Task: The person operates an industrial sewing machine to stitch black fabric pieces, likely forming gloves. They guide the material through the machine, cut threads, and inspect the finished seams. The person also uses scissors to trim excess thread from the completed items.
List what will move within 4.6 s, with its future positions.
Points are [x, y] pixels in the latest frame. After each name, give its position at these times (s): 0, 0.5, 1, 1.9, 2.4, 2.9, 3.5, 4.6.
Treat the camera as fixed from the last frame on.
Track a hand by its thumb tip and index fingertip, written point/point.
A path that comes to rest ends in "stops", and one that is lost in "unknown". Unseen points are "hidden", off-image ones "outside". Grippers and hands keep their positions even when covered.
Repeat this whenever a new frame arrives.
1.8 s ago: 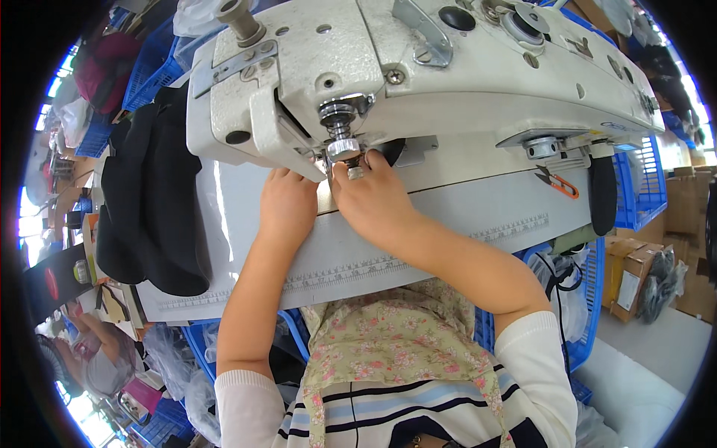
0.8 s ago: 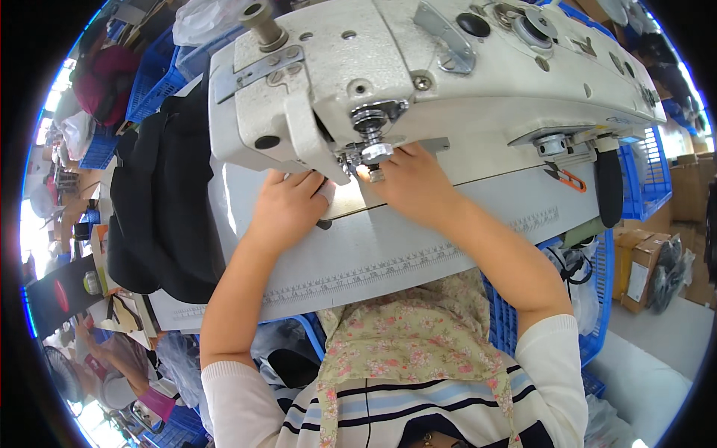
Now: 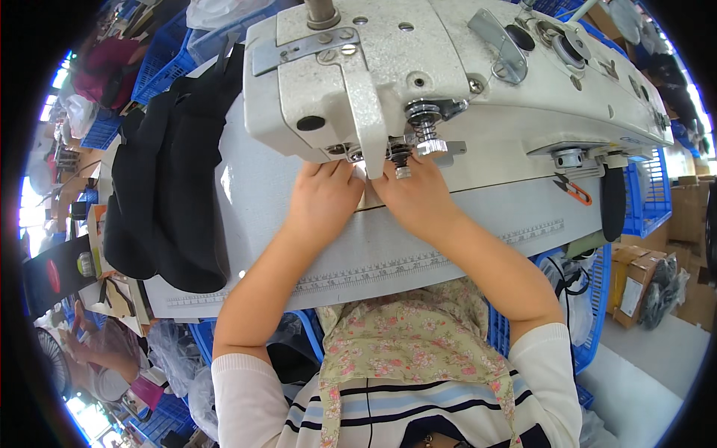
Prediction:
grey and black stitched fabric sock: hidden [351, 178] hidden hidden hidden hidden hidden [245, 134]
left hand: [349, 189]/[349, 186] [347, 192]/[348, 182] [349, 191]/[348, 186] [342, 187]/[344, 177] [338, 181]/[339, 178] [339, 177]/[337, 179] [338, 178]/[334, 180] [257, 138]/[248, 134]
right hand: [385, 186]/[388, 182] [395, 186]/[398, 182] [390, 188]/[392, 187] [395, 183]/[394, 180] [397, 178]/[398, 178] [397, 176]/[399, 176] [396, 177]/[396, 175] [563, 208]/[564, 195]

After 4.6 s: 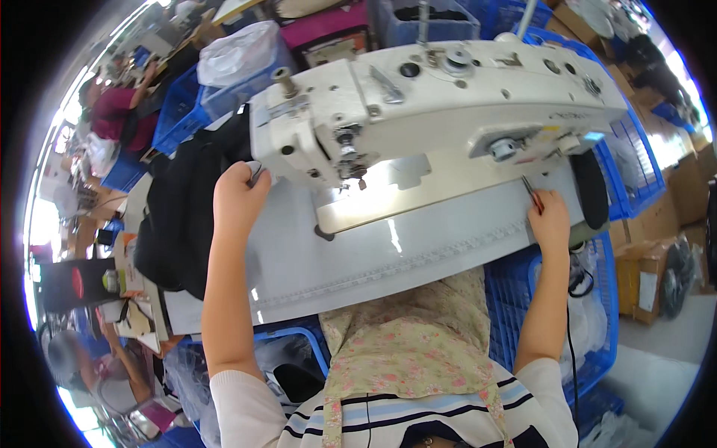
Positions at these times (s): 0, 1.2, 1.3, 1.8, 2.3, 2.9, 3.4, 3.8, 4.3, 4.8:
grey and black stitched fabric sock: [257, 174] [339, 358] [340, 360] [343, 364] [347, 360] [345, 360] [330, 344] [335, 350] stops
orange-handled thread snips: [534, 197] [313, 370] [313, 372] [315, 373] [317, 362] [340, 343] [384, 289] [384, 308] stops
left hand: [266, 176]/[259, 173] [321, 353]/[325, 332] [323, 354]/[328, 333] [325, 357]/[332, 338] [335, 353]/[337, 337] [332, 356]/[334, 334] [279, 345]/[285, 323] [265, 353]/[267, 341] [267, 359]/[273, 346] [268, 360]/[274, 345]
right hand: [539, 209]/[538, 196] [366, 333]/[336, 320] [366, 335]/[337, 323] [366, 336]/[340, 325] [369, 333]/[346, 311] [376, 316]/[359, 287] [395, 288]/[388, 269] [369, 306]/[359, 300] [356, 301]/[362, 302] [359, 309]/[361, 305]

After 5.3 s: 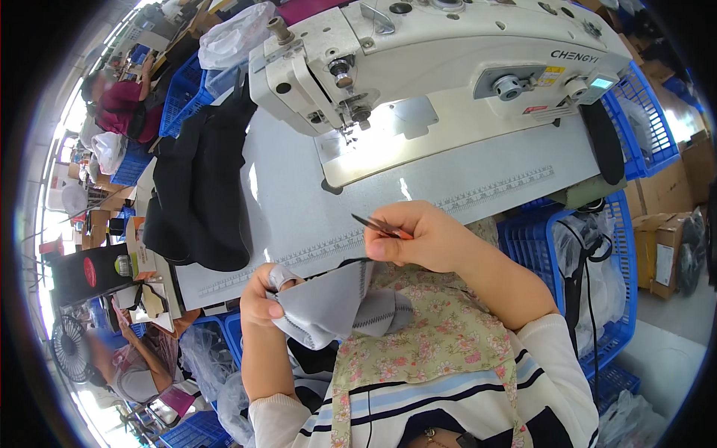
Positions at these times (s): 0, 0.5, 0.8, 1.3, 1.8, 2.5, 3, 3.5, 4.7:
grey and black stitched fabric sock: [338, 302] [340, 299] [340, 309] [342, 306] [340, 309] [340, 309] [329, 292] [325, 255] [375, 253]
orange-handled thread snips: [384, 228] [386, 221] [385, 238] [392, 222] [405, 254] [391, 260] [425, 230] [429, 234] [490, 207]
left hand: [272, 317]/[280, 303] [274, 314]/[280, 301] [271, 316]/[275, 305] [273, 317]/[276, 305] [273, 320]/[276, 308] [276, 317]/[276, 306] [249, 291]/[262, 284] [243, 273]/[271, 245] [281, 283]/[302, 252]
right hand: [371, 251]/[375, 252] [369, 249]/[367, 246] [373, 261]/[363, 255] [376, 246]/[376, 251] [402, 276]/[391, 241] [394, 279]/[386, 248] [413, 251]/[412, 238] [407, 273]/[415, 239] [473, 211]/[468, 209]

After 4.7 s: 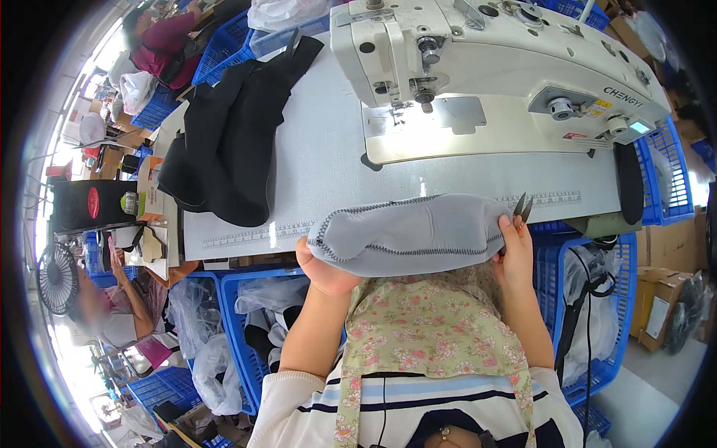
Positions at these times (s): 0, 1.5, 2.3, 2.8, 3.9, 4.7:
grey and black stitched fabric sock: [406, 235] [348, 241] [348, 243] [361, 239] [341, 207] [369, 216]
orange-handled thread snips: [520, 216] [420, 284] [419, 284] [498, 192] [450, 199] [442, 197]
left hand: [303, 246]/[334, 217] [347, 290]/[338, 218] [350, 295]/[343, 218] [252, 224]/[270, 196] [262, 220]/[303, 188] [311, 232]/[342, 216]
right hand: [504, 216]/[499, 214] [428, 298]/[419, 255] [430, 297]/[421, 260] [500, 187]/[482, 187] [474, 168]/[409, 187] [436, 201]/[443, 180]

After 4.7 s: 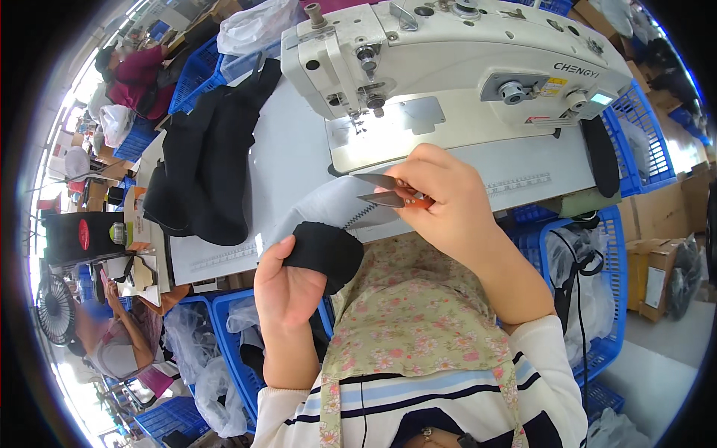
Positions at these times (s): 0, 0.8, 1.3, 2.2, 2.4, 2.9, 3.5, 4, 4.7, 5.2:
grey and black stitched fabric sock: [332, 220] [353, 210] [358, 208] [349, 211] [351, 211] [353, 210] [350, 217] [352, 245] [376, 236] [376, 221]
orange-handled thread snips: [397, 193] [442, 168] [476, 170] [445, 200] [442, 201] [444, 200] [441, 202] [455, 212] [452, 145] [469, 219]
left hand: [283, 241]/[308, 223] [293, 239]/[322, 225] [294, 239]/[323, 223] [287, 244]/[317, 218] [291, 240]/[318, 220] [290, 243]/[318, 218] [276, 224]/[323, 201] [331, 307]/[352, 248] [335, 257]/[358, 240] [342, 247]/[354, 229]
right hand: [392, 197]/[396, 177] [413, 181]/[430, 174] [428, 186]/[436, 179] [444, 215]/[449, 180] [444, 215]/[448, 183] [447, 216]/[451, 190] [403, 235]/[422, 199] [404, 226]/[420, 206] [414, 173]/[426, 148] [438, 240]/[462, 189]

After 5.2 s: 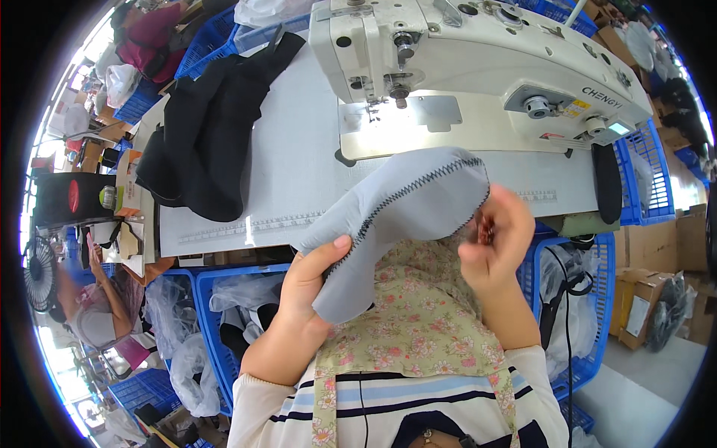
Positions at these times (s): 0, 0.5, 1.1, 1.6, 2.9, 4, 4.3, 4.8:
grey and black stitched fabric sock: [383, 215] [388, 211] [389, 212] [380, 214] [355, 208] stops
orange-handled thread snips: [483, 227] [407, 242] [405, 240] [511, 234] [443, 248] [405, 276] [403, 283] [411, 280]
left hand: [346, 239]/[358, 221] [337, 237]/[365, 234] [339, 239]/[365, 233] [345, 238]/[362, 224] [353, 244]/[349, 207] unknown
right hand: [450, 245]/[479, 195] [397, 254]/[411, 226] [398, 251]/[409, 227] [463, 249]/[503, 209] [421, 259]/[434, 211] [404, 288]/[394, 242] [406, 291]/[394, 250] [413, 290]/[402, 250]

